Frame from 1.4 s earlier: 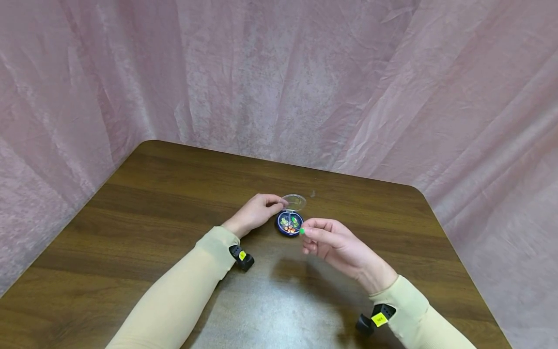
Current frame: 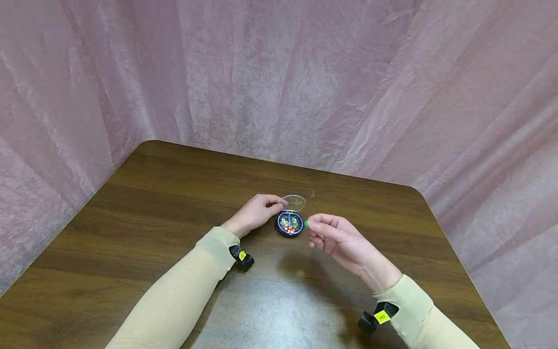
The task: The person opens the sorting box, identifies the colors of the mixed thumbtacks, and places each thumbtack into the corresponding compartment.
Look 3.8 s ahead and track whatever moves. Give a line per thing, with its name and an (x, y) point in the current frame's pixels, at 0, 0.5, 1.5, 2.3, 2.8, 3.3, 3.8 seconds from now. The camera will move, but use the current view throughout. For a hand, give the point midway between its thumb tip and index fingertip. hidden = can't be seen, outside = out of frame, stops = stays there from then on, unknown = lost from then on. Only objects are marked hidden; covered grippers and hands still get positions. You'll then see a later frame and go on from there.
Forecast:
green thumbtack: (307, 224) (315, 207) (298, 218) hidden hidden hidden hidden
left hand: (283, 205) (283, 205) (283, 205) (284, 204) (285, 208) (282, 218) (280, 224)
right hand: (306, 226) (315, 209) (298, 219) (304, 213) (298, 213) (297, 217) (297, 227)

